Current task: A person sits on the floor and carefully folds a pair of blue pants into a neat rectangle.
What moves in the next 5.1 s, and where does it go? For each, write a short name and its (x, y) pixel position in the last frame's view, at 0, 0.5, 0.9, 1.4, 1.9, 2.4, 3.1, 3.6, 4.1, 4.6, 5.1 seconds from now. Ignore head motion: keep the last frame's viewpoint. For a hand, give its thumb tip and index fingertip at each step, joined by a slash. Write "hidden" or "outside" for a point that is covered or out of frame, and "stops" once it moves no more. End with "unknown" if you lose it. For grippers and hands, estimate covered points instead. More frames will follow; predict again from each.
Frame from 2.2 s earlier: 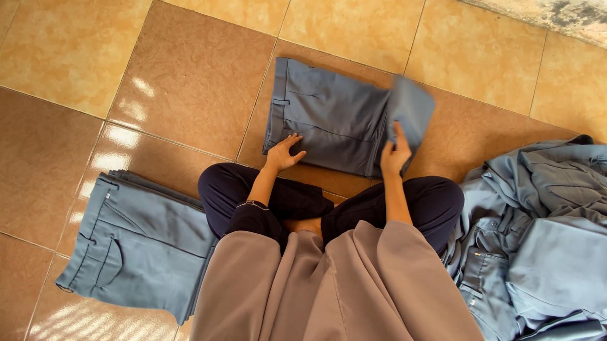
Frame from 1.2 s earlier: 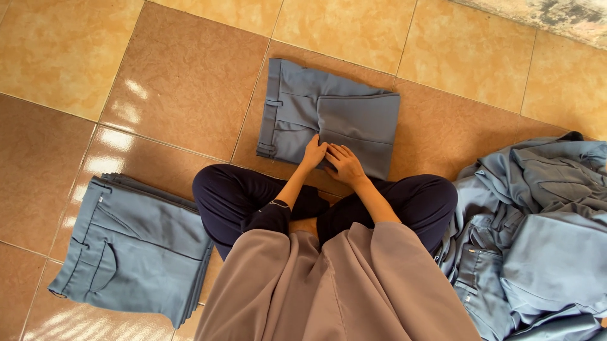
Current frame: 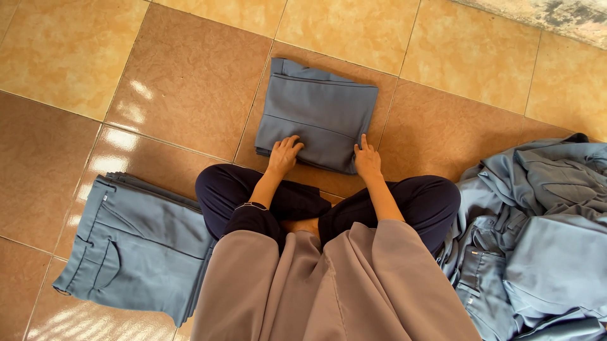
blue pants: (316, 116) (315, 121) (317, 118) (330, 109) (330, 108) (331, 108) (330, 110) (329, 111) (329, 118) (376, 104) (348, 115)
left hand: (293, 155)/(302, 145) (308, 162)/(302, 149) (310, 174)/(317, 147) (279, 140)/(276, 136) (282, 138)/(280, 140) (286, 139)/(285, 141) (293, 141)/(278, 143) (290, 146)/(275, 136) (314, 150)/(301, 126) (364, 136)/(365, 136) (288, 135)/(299, 138)
right hand: (360, 156)/(355, 147) (354, 144)/(357, 137) (362, 152)/(376, 143) (357, 150)/(361, 152) (370, 143)/(371, 144) (368, 144)/(369, 145) (364, 150)/(373, 147) (362, 147)/(379, 142) (354, 151)/(363, 138) (370, 118)/(381, 102) (306, 157)/(311, 146)

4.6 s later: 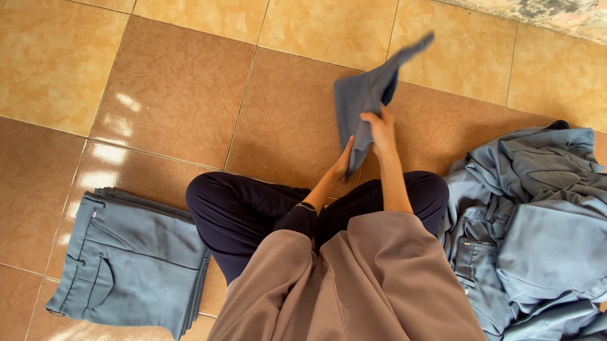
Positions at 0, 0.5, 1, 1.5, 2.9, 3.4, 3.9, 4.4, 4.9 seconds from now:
blue pants: (365, 102) (339, 114) (338, 115) (309, 116) (312, 117) (312, 118) (313, 119) (312, 119) (315, 130)
left hand: (355, 134)/(357, 134) (280, 137)/(292, 139) (310, 147)/(297, 141) (275, 144)/(263, 144) (268, 149)/(268, 149) (274, 160)/(266, 152) (268, 150)/(266, 149) (266, 139)/(270, 150) (281, 150)/(268, 146)
right hand: (360, 116)/(369, 99) (300, 158)/(304, 147) (376, 148)/(390, 139) (353, 147)/(356, 143) (360, 150)/(362, 150) (365, 160)/(365, 156) (365, 143)/(365, 142) (360, 142)/(365, 143) (352, 157)/(355, 151)

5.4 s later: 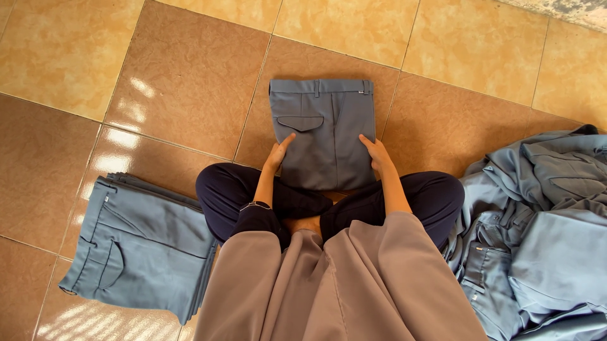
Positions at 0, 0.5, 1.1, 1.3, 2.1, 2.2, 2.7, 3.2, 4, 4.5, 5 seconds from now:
blue pants: (324, 134) (326, 135) (314, 121) (300, 123) (152, 220) (132, 241) (118, 287) (137, 271) (132, 277) (132, 277) (135, 271)
left hand: (300, 132)/(288, 139) (290, 131)/(290, 142) (257, 129)/(261, 143) (237, 138)/(243, 151) (89, 283)/(111, 290) (75, 312)/(100, 316) outside/(121, 333) (154, 318)/(150, 315) (155, 280)/(131, 287) (155, 279)/(133, 285) (155, 275)/(135, 280)
right hand: (360, 135)/(366, 136) (362, 134)/(369, 134) (367, 123)/(372, 111) (358, 122)/(361, 108) (214, 171)/(204, 156) (188, 188)/(178, 174) (144, 243)/(153, 237) (177, 245)/(188, 229) (152, 268)/(138, 249) (154, 267)/(138, 246) (154, 263)/(139, 243)

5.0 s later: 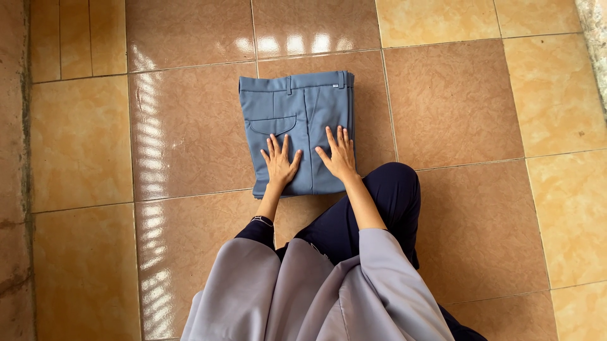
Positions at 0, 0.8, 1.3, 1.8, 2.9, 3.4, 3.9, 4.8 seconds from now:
left hand: (301, 151)/(287, 134) (406, 159)/(403, 128) (476, 217)/(487, 187) (528, 314)/(554, 291) outside outside outside outside
right hand: (316, 148)/(327, 127) (421, 163)/(449, 144) (507, 243)/(546, 240) outside outside outside outside outside

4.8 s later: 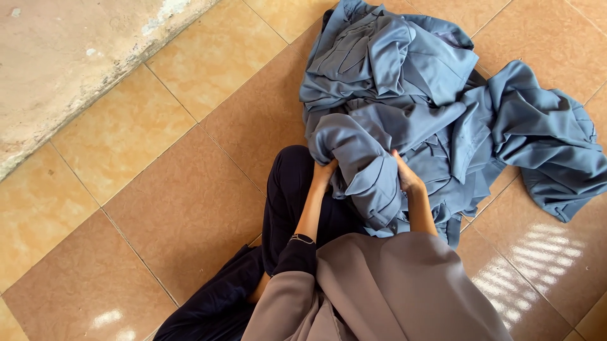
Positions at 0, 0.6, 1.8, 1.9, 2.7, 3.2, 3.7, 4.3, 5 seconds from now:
blue pants: (365, 156) (356, 142) (160, 222) (168, 227) (183, 216) (181, 219) (178, 210) (184, 207) (168, 220)
left hand: (342, 159)/(327, 146) (336, 150)/(326, 142) (141, 261)/(132, 274) (152, 261)/(147, 269) (173, 253)/(186, 251) (123, 281)/(122, 288) (163, 270)/(140, 281) (190, 258)/(190, 263) (115, 284)/(116, 277)
right hand: (385, 151)/(382, 152) (372, 150)/(364, 141) (174, 210)/(164, 177) (199, 215)/(196, 191) (219, 178)/(220, 172) (218, 168)/(222, 173) (230, 167)/(232, 167) (224, 181)/(220, 172) (220, 181)/(227, 179)

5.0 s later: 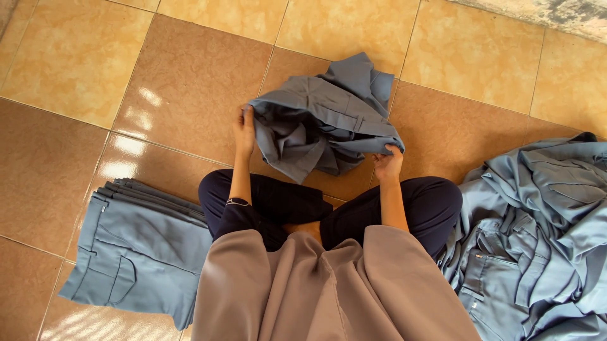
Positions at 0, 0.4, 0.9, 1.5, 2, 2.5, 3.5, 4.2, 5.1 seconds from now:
blue pants: (324, 118) (321, 118) (329, 116) (337, 114) (334, 113) (330, 115) (318, 120) (325, 110) (319, 106)
left hand: (249, 110)/(252, 104) (244, 127)/(258, 129) (266, 137)/(270, 128) (296, 170)/(291, 127) (282, 134)/(274, 126) (294, 115)/(293, 131) (252, 132)/(249, 128) (289, 123)/(277, 118) (276, 100)/(264, 88)
right hand: (388, 143)/(388, 147) (366, 144)/(372, 138) (380, 136)/(387, 134) (389, 133)/(394, 131) (389, 131)/(399, 127) (336, 97)/(342, 87) (318, 114)/(339, 117) (302, 136)/(306, 119) (322, 139)/(329, 127)

